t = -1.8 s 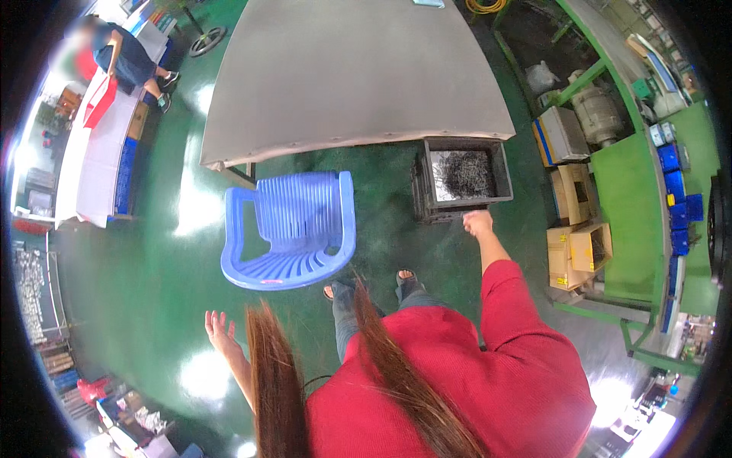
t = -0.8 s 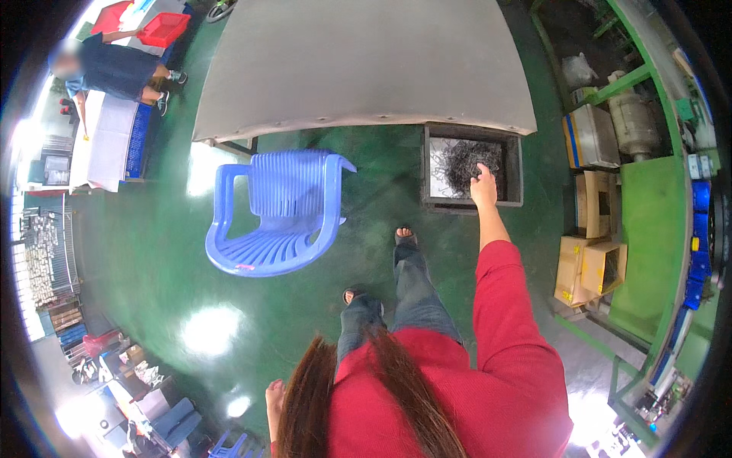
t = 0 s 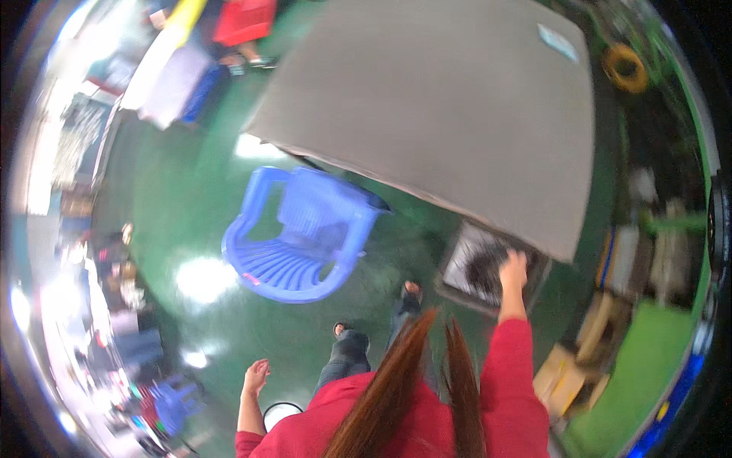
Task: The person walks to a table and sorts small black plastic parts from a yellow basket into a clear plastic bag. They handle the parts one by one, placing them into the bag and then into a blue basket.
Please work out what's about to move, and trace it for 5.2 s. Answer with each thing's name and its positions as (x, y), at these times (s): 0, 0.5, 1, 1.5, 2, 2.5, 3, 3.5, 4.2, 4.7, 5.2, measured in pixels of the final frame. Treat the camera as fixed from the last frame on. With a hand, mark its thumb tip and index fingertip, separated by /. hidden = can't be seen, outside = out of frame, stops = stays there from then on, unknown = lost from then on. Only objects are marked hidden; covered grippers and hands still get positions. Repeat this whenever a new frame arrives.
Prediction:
left hand: (266, 365)/(267, 360) (271, 405)/(272, 400) (155, 412)/(150, 407) (95, 392)/(97, 391) (86, 389)/(83, 386) (116, 306)/(117, 305) (139, 313)/(142, 313) (99, 266)/(100, 266) (105, 262)/(108, 263) (89, 248)/(89, 248) (86, 255)/(87, 258)
right hand: (508, 262)/(511, 250) (405, 261)/(409, 260) (287, 229)/(290, 227) (186, 223)/(187, 222) (135, 260)/(135, 259) (63, 260)/(60, 258) (65, 268)/(63, 269) (65, 258)/(63, 259) (63, 234)/(62, 236) (65, 229)/(64, 230) (90, 239)/(91, 239)

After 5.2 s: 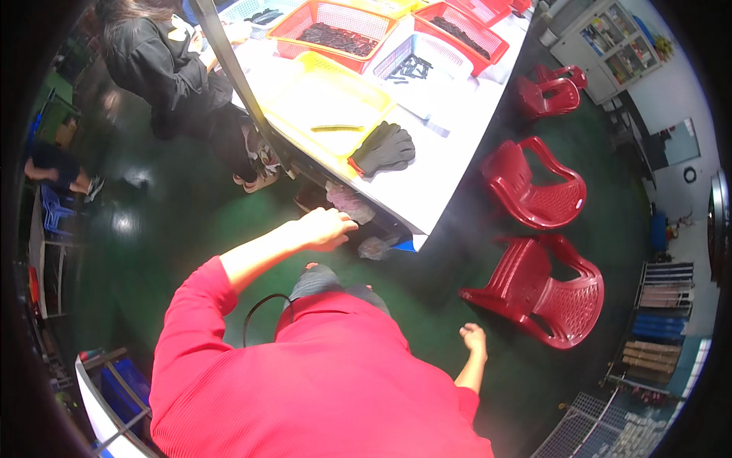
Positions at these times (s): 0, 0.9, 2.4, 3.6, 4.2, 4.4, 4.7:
yellow basket of black buckles: hidden (392, 0) (392, 0) (377, 5) outside outside (448, 141)
clear plastic bag with white label: hidden hidden outside outside outside (425, 3) (466, 151)
left hand: (342, 245)/(352, 230) (454, 256)/(450, 250) (456, 124)/(453, 120) (444, 63)/(443, 59) (441, 81)/(438, 77) (436, 101)/(429, 99) (465, 197)/(440, 197)
right hand: (460, 328)/(465, 323) (463, 321)/(460, 319) (479, 62)/(474, 60) (398, 12)/(397, 17) outside outside (478, 109)/(472, 112)

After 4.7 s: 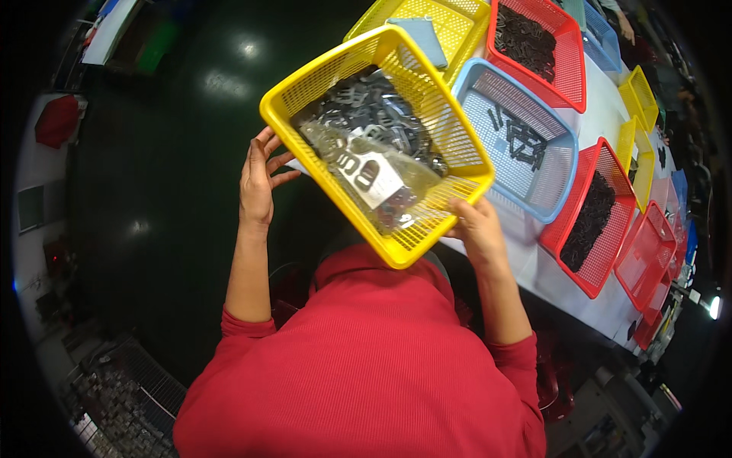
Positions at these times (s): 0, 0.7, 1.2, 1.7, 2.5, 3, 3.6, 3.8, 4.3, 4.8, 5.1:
yellow basket of black buckles: (377, 143) (366, 164) stops
clear plastic bag with white label: (369, 174) (360, 185) (346, 170) (343, 134) (361, 165) (377, 149) (337, 106) (319, 100) (322, 99) (373, 72) (400, 88)
left hand: (257, 138)/(280, 128) (307, 158)/(288, 132) (311, 159)/(332, 174) (344, 159)/(341, 137) (320, 131)/(347, 119) (331, 92)/(351, 80) (336, 57)/(371, 19) (318, 45)/(354, 9) (341, 24)/(331, 30) (315, 45)/(327, 29) (369, 50)/(389, 22)
right hand: (455, 200)/(451, 193) (410, 199)/(423, 187) (383, 192)/(387, 188) (366, 117)/(367, 118) (402, 144)/(402, 138) (429, 178)/(414, 156) (440, 59)/(417, 35) (379, 50)/(385, 47) (326, 53)/(351, 49) (443, 44)/(460, 51) (458, 81)/(454, 77)

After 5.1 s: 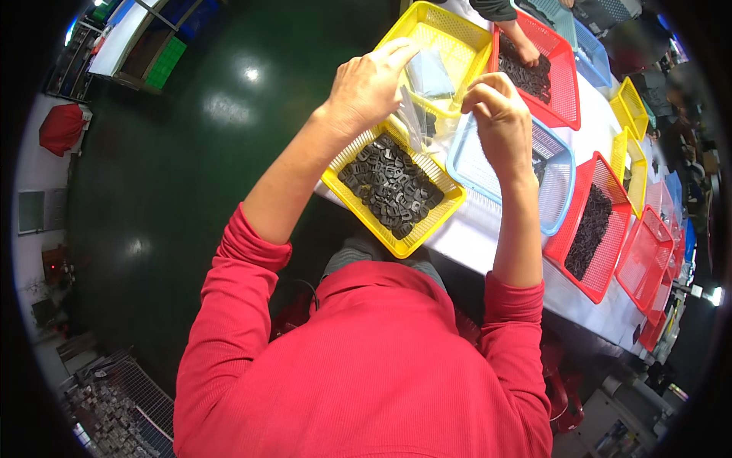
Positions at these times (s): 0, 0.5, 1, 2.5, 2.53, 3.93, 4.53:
clear plastic bag with white label: (423, 112) (361, 95) (295, 84) (311, 172) (311, 173) (313, 183) (312, 187)
handful of black plastic buckles: hidden hidden hidden (415, 199) (416, 199) hidden (401, 175)
left hand: (398, 77)/(415, 53) (408, 112)/(434, 76) (274, 68)/(292, 29) (308, 133)/(331, 119) (309, 134)/(332, 120) (320, 139)/(342, 127) (329, 153)/(354, 131)
right hand: (474, 105)/(471, 102) (424, 116)/(438, 90) (408, 156)/(420, 146) (423, 190)/(421, 181) (424, 191)/(421, 182) (406, 193)/(426, 191) (405, 180)/(407, 186)

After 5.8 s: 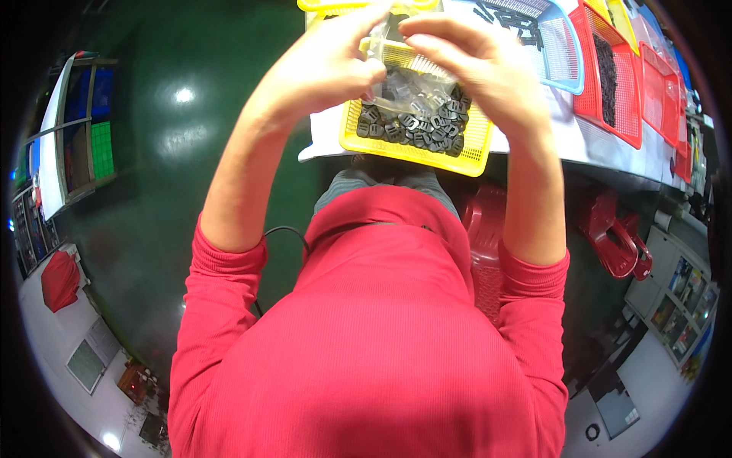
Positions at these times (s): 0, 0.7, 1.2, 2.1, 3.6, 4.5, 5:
clear plastic bag with white label: (406, 71) (277, 82) (267, 89) (271, 93) (238, 100) (324, 109) (378, 134)
handful of black plastic buckles: hidden hidden (453, 112) (439, 119) hidden (423, 112) (412, 98)
left hand: (384, 66)/(395, 15) (222, 54)/outside (223, 64)/(219, 5) (228, 68)/(228, 11) (187, 78)/(179, 19) (298, 99)/(306, 46) (379, 111)/(392, 56)
right hand: (420, 39)/(412, 19) (448, 103)/(449, 92) (466, 88)/(455, 101) (423, 123)/(429, 119) (402, 99)/(420, 99) (414, 124)/(420, 109) (416, 94)/(397, 94)

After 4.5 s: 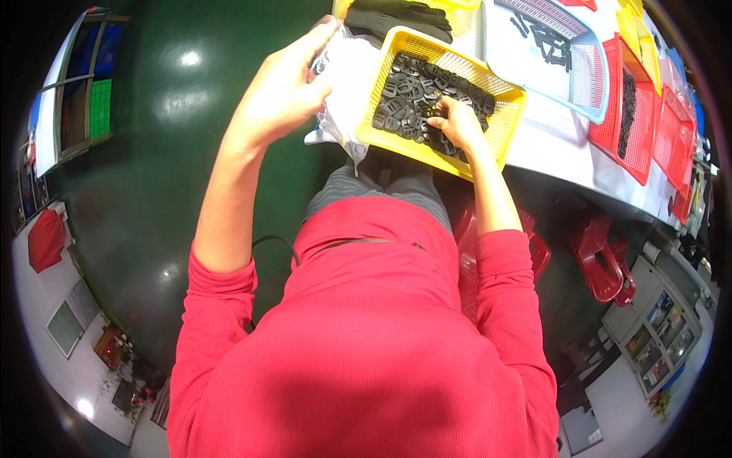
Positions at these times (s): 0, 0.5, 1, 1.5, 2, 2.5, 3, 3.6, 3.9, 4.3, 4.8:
clear plastic bag with white label: (347, 97) (400, 131) (412, 125) (404, 124) (438, 69) (501, 57) (540, 53) (524, 56) stops
handful of black plastic buckles: (440, 111) (450, 104) (453, 119) (457, 115) hidden hidden hidden hidden hidden hidden hidden
handful of black plastic buckles: hidden hidden hidden hidden hidden hidden hidden (457, 104) (454, 108) (452, 111) (469, 121)
left hand: (320, 82)/(337, 26) (406, 108)/(427, 52) (441, 110)/(459, 55) (443, 113)/(475, 72) (423, 27)/outside unknown
right hand: (430, 122)/(438, 108) (456, 101)/(433, 96) (438, 110)/(440, 110) (446, 95)/(435, 90) (488, 39)/(480, 16) (467, 107)/(485, 94) (455, 104)/(467, 90) (457, 104)/(452, 95) (475, 101)/(452, 93) (468, 101)/(451, 95) (487, 100)/(473, 108)

